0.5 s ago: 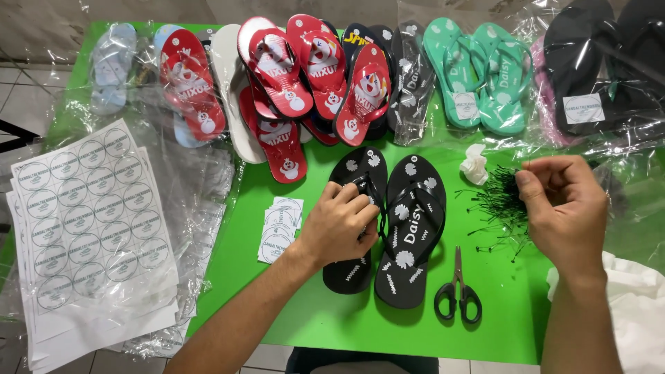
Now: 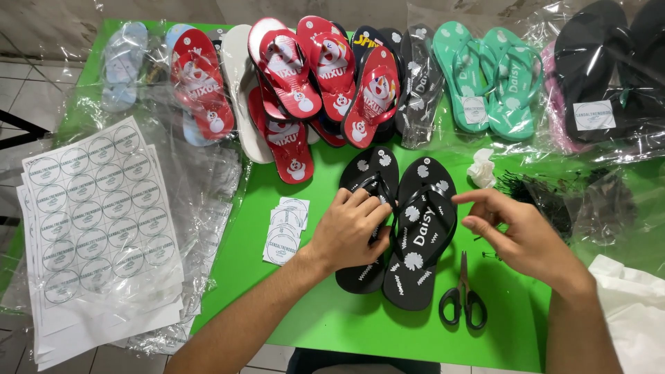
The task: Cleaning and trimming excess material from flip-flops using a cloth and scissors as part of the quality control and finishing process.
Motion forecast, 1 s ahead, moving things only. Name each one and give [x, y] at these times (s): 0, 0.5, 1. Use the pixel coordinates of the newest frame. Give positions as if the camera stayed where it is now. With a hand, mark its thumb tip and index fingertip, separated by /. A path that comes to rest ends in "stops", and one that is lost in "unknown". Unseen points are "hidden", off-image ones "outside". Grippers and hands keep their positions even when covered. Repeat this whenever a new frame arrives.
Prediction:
thin black plastic tag fastener: [455, 204] [414, 229] [417, 221]
right hand: [467, 224]/[456, 202] [426, 236]/[420, 235] [426, 230]/[422, 230]

